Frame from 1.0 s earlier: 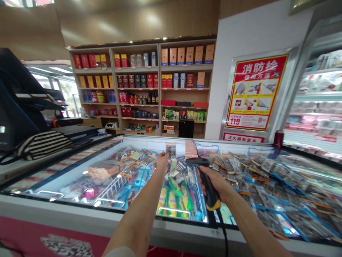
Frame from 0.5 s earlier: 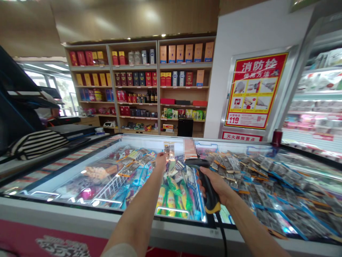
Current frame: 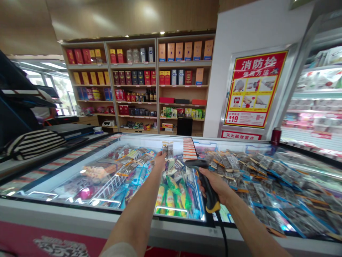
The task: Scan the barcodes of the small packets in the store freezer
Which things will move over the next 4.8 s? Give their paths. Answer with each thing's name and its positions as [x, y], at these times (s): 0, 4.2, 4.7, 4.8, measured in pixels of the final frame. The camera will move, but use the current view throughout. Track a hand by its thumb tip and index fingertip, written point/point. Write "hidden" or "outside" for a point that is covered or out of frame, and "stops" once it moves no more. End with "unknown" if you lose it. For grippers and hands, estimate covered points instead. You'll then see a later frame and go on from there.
black and yellow barcode scanner: [205, 183] [235, 172] [206, 169] [201, 170]
small clear packet with orange trim: [168, 150] [199, 168] [189, 169] [189, 169]
left hand: [164, 149]/[165, 149] [198, 162]/[196, 160] [143, 153]/[142, 152] unknown
right hand: [199, 169]/[199, 176] [230, 159]/[230, 165] [201, 157]/[200, 164] [196, 157]/[195, 165]

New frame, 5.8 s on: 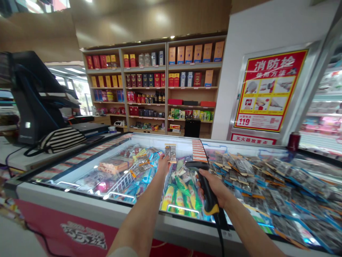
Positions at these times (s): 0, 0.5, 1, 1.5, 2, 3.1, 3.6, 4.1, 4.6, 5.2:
black and yellow barcode scanner: [205, 186] [207, 187] [210, 186] [214, 186] hidden [246, 177] [210, 171] [198, 174] [202, 179] [220, 175]
small clear packet with orange trim: [170, 153] [172, 152] [173, 151] [172, 153] [175, 152] [208, 167] hidden hidden hidden hidden
small clear packet with orange trim: hidden hidden hidden hidden hidden hidden [140, 161] [157, 172] [166, 153] [174, 156]
left hand: [167, 153]/[169, 153] [169, 151]/[171, 151] [171, 153]/[171, 152] [168, 152]/[168, 152] [171, 152]/[172, 151] [207, 158]/[206, 158] [147, 162]/[145, 160] [151, 158]/[151, 158] [166, 153]/[166, 153] [175, 154]/[174, 154]
right hand: [199, 170]/[198, 177] [200, 172]/[199, 179] [205, 170]/[203, 177] [206, 171]/[204, 178] unknown

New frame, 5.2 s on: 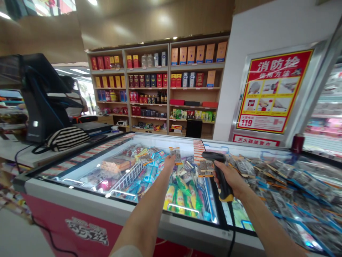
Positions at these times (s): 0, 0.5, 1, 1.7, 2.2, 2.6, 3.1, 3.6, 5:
black and yellow barcode scanner: [220, 176] [249, 178] [221, 173] [208, 177] [208, 178] [209, 176] [207, 177] [205, 182] [243, 174]
small clear packet with orange trim: [175, 156] [202, 156] [205, 166] hidden hidden hidden hidden hidden hidden
small clear packet with orange trim: hidden hidden [144, 161] [149, 163] [165, 163] [168, 165] [171, 169] hidden [208, 161]
left hand: [176, 154]/[175, 154] [208, 160]/[205, 159] [159, 159]/[156, 155] [156, 164]/[154, 160] [166, 163]/[162, 163] [168, 154]/[167, 152] [171, 169]/[164, 162] unknown
right hand: [214, 162]/[214, 170] [242, 164]/[241, 170] [215, 161]/[216, 170] [203, 163]/[202, 170] [202, 165]/[203, 175] [203, 164]/[203, 174] [201, 164]/[202, 173] [199, 168]/[199, 176] [237, 160]/[236, 167]

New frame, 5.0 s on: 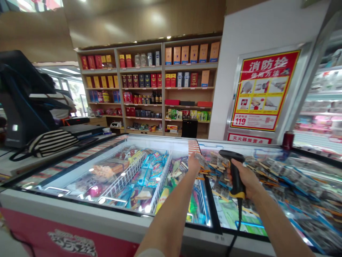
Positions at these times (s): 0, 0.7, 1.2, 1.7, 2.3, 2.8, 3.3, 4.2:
black and yellow barcode scanner: [236, 174] [207, 167] [199, 175] [193, 184] [194, 183] [198, 186] [201, 184] [199, 183]
small clear packet with blue trim: hidden [150, 155] [154, 163] [162, 155] [163, 153] stops
left hand: [198, 157]/[198, 153] [158, 159]/[158, 156] [157, 165]/[155, 164] [161, 155]/[161, 154] [162, 153]/[162, 153] [162, 153]/[163, 153] [162, 151]/[163, 152] [165, 155]/[163, 152]
right hand: [230, 160]/[229, 167] [203, 155]/[202, 161] [194, 162]/[194, 171] [189, 169]/[188, 177] [189, 168]/[188, 175] [191, 169]/[189, 177] stops

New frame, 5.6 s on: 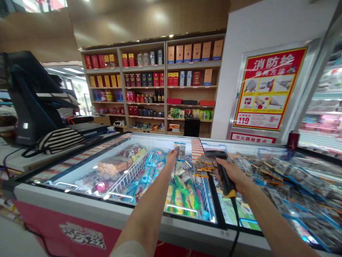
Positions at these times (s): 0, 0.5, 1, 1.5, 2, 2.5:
black and yellow barcode scanner: [223, 173] [250, 174] [183, 163] [135, 154] [160, 159] [167, 152]
right hand: [215, 160]/[218, 169] [242, 159]/[243, 168] unknown

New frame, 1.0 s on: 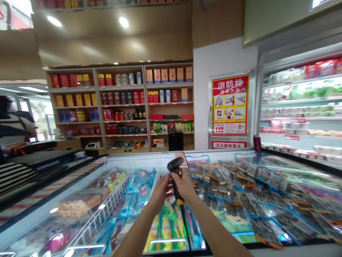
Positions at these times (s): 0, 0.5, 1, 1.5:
black and yellow barcode scanner: [166, 184] [109, 185] [141, 184] [148, 174]
left hand: [167, 173]/[173, 175] [106, 179]/[114, 181] [140, 176]/[146, 180] [149, 169]/[155, 169]

